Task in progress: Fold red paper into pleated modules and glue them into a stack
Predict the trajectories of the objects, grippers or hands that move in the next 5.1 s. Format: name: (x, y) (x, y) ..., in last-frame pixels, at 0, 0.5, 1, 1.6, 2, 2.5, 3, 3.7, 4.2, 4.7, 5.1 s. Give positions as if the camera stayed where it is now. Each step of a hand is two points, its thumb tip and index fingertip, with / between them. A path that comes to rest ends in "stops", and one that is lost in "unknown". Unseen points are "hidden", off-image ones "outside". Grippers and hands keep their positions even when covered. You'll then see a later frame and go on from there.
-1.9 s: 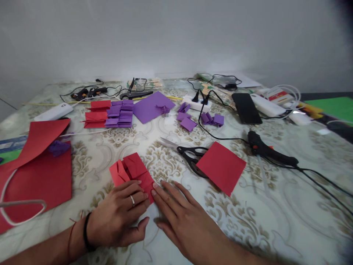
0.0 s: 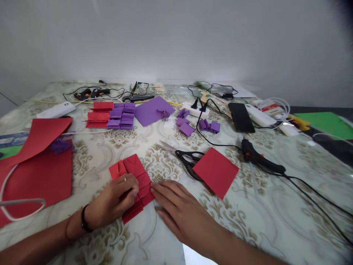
red pleated paper module stack: (135, 185) (134, 186) (135, 187) (133, 186) (131, 187) (132, 187) (138, 188) (142, 190) stops
left hand: (134, 188)/(134, 200) (137, 189)/(144, 194) (136, 192)/(142, 195) (135, 189)/(137, 194) (106, 151)/(109, 156) (108, 155)/(110, 158) (110, 155)/(111, 164) (120, 161)/(122, 164) (117, 160)/(119, 161) (119, 164)/(122, 167) (120, 165)/(121, 169)
right hand: (157, 209)/(149, 193) (157, 209)/(149, 192) (158, 209)/(149, 192) (158, 208)/(147, 191) (161, 209)/(148, 196) (156, 226)/(142, 206) (160, 210)/(148, 201) (162, 206)/(154, 208) (166, 207)/(160, 211) (166, 207)/(152, 205) (168, 207)/(154, 207)

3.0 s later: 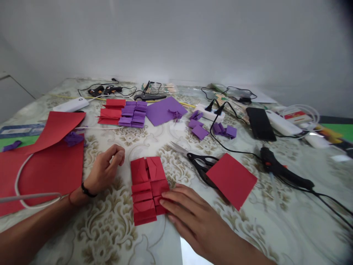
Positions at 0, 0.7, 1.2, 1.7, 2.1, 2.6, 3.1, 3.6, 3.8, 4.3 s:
red pleated paper module stack: (149, 188) (152, 190) (152, 189) (153, 191) (153, 190) (154, 187) (153, 186) (153, 183) stops
left hand: (121, 151)/(122, 161) (131, 158)/(132, 161) (128, 157)/(130, 158) (130, 161)/(132, 165) (131, 162)/(131, 166) (132, 161)/(126, 166) (126, 156)/(135, 156) (136, 200)/(145, 194) (132, 195)/(136, 194) (144, 210)/(137, 188)
right hand: (172, 213)/(159, 202) (174, 209)/(164, 210) (179, 211)/(171, 215) (178, 210)/(164, 207) (180, 211)/(165, 209) (183, 208)/(168, 208) (185, 207)/(172, 211) (184, 206)/(175, 203) (184, 205)/(177, 202) (183, 201)/(179, 200)

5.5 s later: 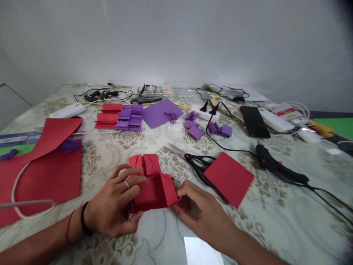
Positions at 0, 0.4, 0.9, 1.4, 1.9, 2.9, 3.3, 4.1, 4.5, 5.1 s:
left hand: (138, 210)/(141, 201) (138, 208)/(139, 197) (144, 204)/(139, 195) (144, 204)/(137, 196) (144, 204)/(142, 190) (143, 211)/(150, 179) (139, 205)/(154, 184) (143, 210)/(158, 185) stops
right hand: (179, 204)/(174, 204) (179, 203)/(176, 205) (180, 204)/(177, 205) (180, 204)/(177, 204) (181, 204)/(177, 204) (177, 197)/(170, 188) (175, 198)/(168, 180) (172, 209)/(162, 189) (173, 206)/(162, 191) (175, 203)/(163, 192)

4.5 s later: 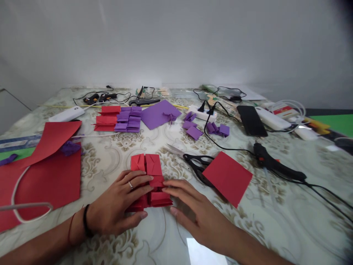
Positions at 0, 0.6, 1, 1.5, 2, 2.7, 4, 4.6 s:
left hand: (143, 212)/(157, 188) (143, 210)/(155, 187) (143, 209)/(156, 186) (144, 210)/(156, 188) (145, 209)/(156, 188) (146, 209)/(158, 180) (143, 198)/(149, 199) (145, 198)/(146, 200)
right hand: (172, 207)/(161, 192) (174, 204)/(163, 193) (175, 204)/(163, 190) (174, 206)/(162, 191) (172, 210)/(157, 192) (171, 218)/(155, 195) (174, 224)/(159, 213) (176, 224)/(160, 209)

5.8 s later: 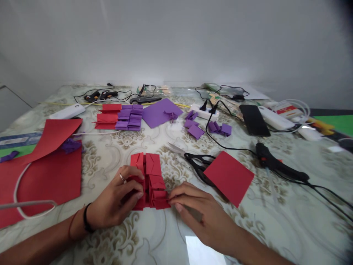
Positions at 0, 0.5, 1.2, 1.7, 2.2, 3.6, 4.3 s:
red pleated paper module stack: (147, 182) (148, 181) (147, 181) (149, 181) (149, 181) (140, 185) (141, 181)
left hand: (138, 191)/(142, 197) (140, 205)/(147, 202) (150, 204)/(150, 208) (144, 203)/(149, 211) (142, 203)/(147, 211) (126, 190)/(141, 177) (134, 206)/(144, 189)
right hand: (177, 204)/(169, 211) (176, 202)/(168, 208) (174, 203)/(165, 205) (174, 205)/(165, 207) (174, 205)/(165, 206) (172, 207)/(161, 207) (145, 199)/(142, 204)

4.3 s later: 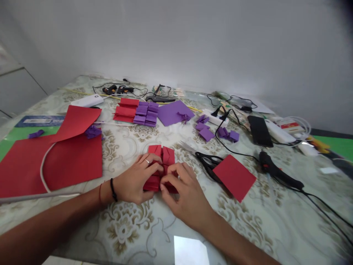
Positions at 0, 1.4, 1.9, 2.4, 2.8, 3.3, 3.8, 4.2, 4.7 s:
left hand: (151, 190)/(163, 176) (163, 199)/(170, 180) (159, 193)/(170, 177) (161, 188)/(168, 171) (155, 170)/(163, 166) (155, 172)/(164, 168) (156, 175)/(170, 162) (154, 174)/(170, 160) (157, 177)/(167, 159)
right hand: (165, 184)/(163, 188) (168, 186)/(165, 190) (180, 184)/(180, 189) (194, 156)/(197, 167) (180, 163)/(176, 165) (182, 163)/(178, 167) (170, 180)/(169, 177) (168, 183)/(168, 177) (175, 176)/(172, 172)

